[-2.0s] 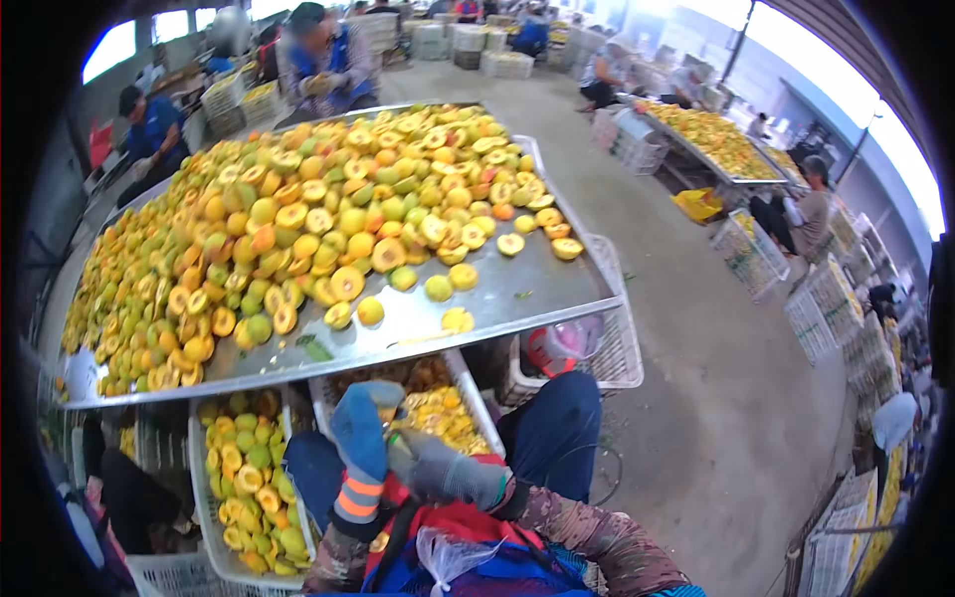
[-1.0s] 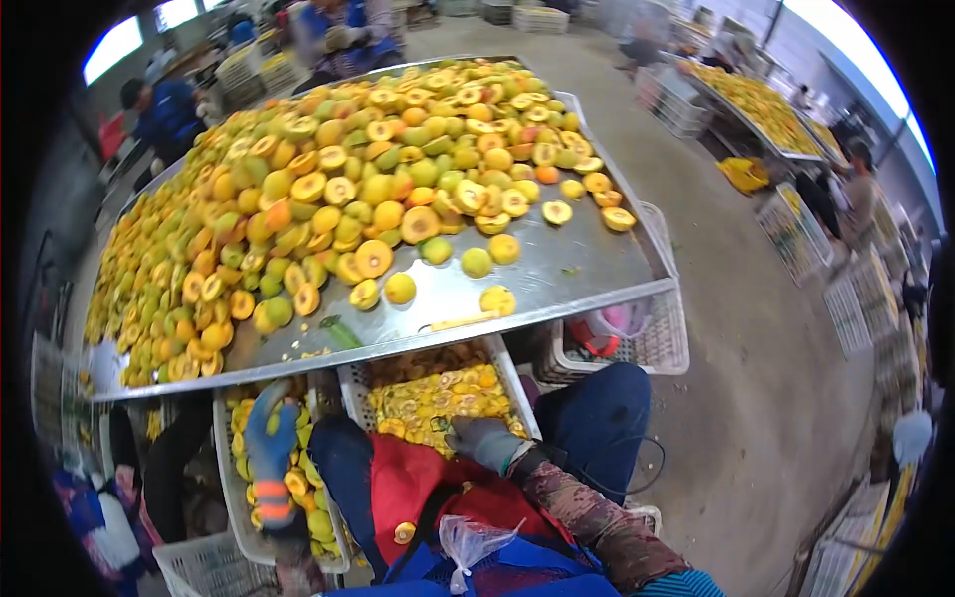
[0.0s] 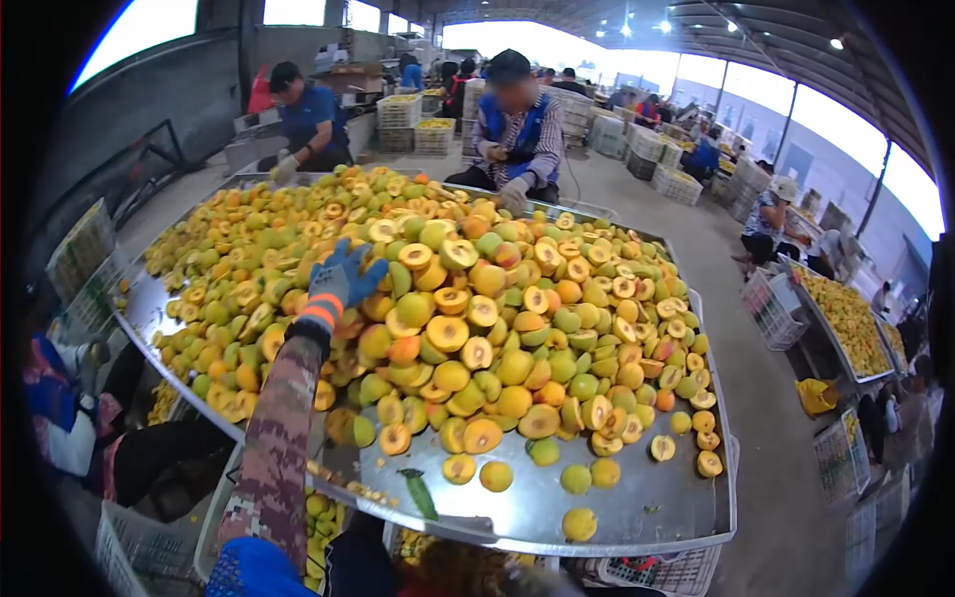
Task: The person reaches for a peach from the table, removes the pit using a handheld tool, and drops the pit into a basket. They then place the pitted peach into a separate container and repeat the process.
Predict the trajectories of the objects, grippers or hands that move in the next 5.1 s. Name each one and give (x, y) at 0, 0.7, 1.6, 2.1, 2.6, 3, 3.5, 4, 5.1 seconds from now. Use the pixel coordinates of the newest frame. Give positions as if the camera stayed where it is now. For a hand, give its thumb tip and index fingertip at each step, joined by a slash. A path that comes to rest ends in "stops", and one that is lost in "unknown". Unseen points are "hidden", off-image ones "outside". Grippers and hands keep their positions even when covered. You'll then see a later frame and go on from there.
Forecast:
metal pitting tool with green handle: hidden hidden (575, 579) outside outside outside outside hidden outside
yellow peach half: hidden hidden (524, 555) outside outside outside hidden hidden hidden
yellow peach half: hidden hidden (373, 489) (373, 489) (373, 489) (373, 489) (373, 489) (373, 489) outside
left hand: (387, 274)/(369, 254) (475, 383)/(473, 344) (509, 551)/(520, 507) outside outside outside outside (321, 548)/(315, 542) outside
right hand: (505, 579)/(500, 558) (516, 368)/(523, 359) outside outside outside outside outside outside outside

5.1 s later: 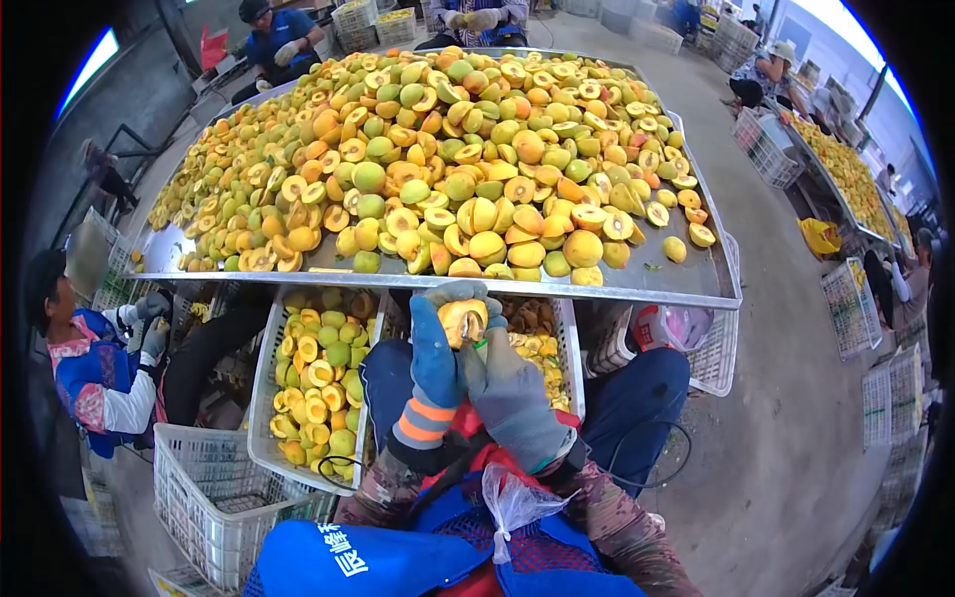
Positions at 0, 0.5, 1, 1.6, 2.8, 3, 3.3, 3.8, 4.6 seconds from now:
metal pitting tool with green handle: (476, 333) (471, 369) (486, 341) (499, 318) (464, 373) (450, 379) (472, 367) (495, 355) (457, 325)
yellow peach half: (461, 319) (468, 346) hidden hidden hidden hidden hidden hidden hidden
yellow-orange peach half: hidden hidden hidden (367, 227) (436, 340) (461, 354) (342, 347) hidden hidden
yellow peach half: hidden hidden hidden hidden hidden hidden hidden (416, 252) (439, 311)
left hand: (415, 305)/(467, 291) (435, 304)/(472, 334) (320, 334)/(316, 324) (361, 222)/(369, 211) (464, 324)/(475, 328) (457, 326)/(474, 334) (326, 324)/(343, 323) (420, 231)/(402, 223) (398, 289)/(445, 285)
right hand: (469, 355)/(480, 350) (466, 379)/(473, 382) (512, 392)/(525, 385) (495, 344)/(502, 338) (456, 383)/(457, 374) (431, 417)/(428, 409) (462, 374)/(467, 389) (485, 364)/(498, 368) (453, 338)/(468, 334)

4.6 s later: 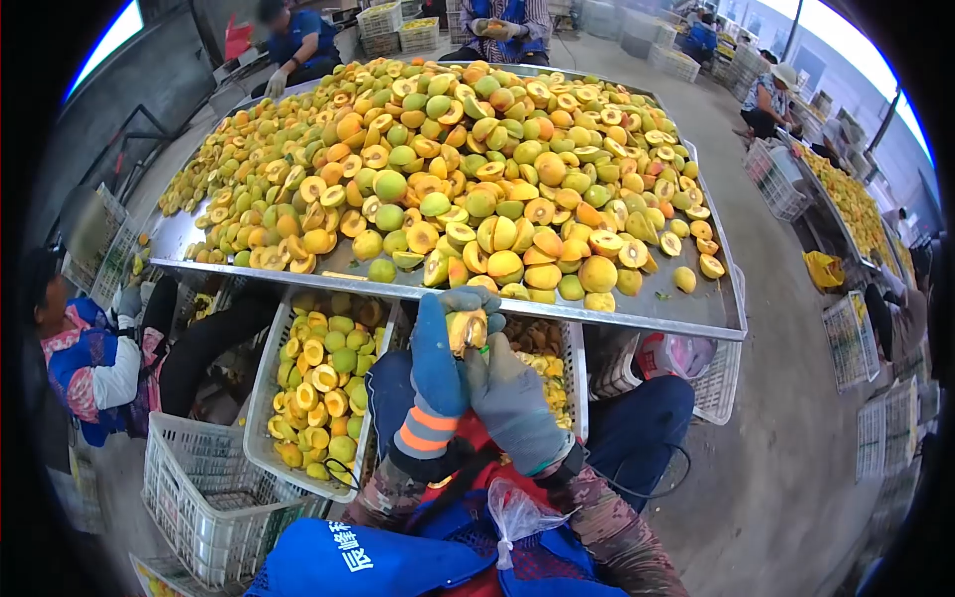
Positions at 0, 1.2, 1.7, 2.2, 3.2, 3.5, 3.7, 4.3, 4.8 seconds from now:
metal pitting tool with green handle: (479, 343) (450, 393) (483, 376) (511, 362) (470, 377) (469, 389) (471, 382) (434, 387) (445, 356)
yellow peach half: (466, 328) (446, 377) hidden hidden hidden hidden hidden hidden hidden
green-skinned peach half: (382, 270) (382, 270) (382, 270) (370, 242) (461, 363) (457, 364) (454, 364) (409, 359) hidden
left hand: (427, 303)/(473, 303) (446, 339)/(463, 377) (310, 301)/(305, 293) (395, 259)/(383, 244) (436, 316)/(468, 351) (453, 344)/(472, 364) (441, 334)/(468, 359) (389, 310)/(401, 349) (385, 252)/(368, 248)
right hand: (475, 356)/(489, 352) (451, 403)/(464, 420) (523, 384)/(538, 383) (501, 375)/(511, 381) (463, 391)/(472, 385) (460, 408)/(467, 411) (458, 392)/(467, 385) (433, 397)/(437, 401) (505, 378)/(522, 380)

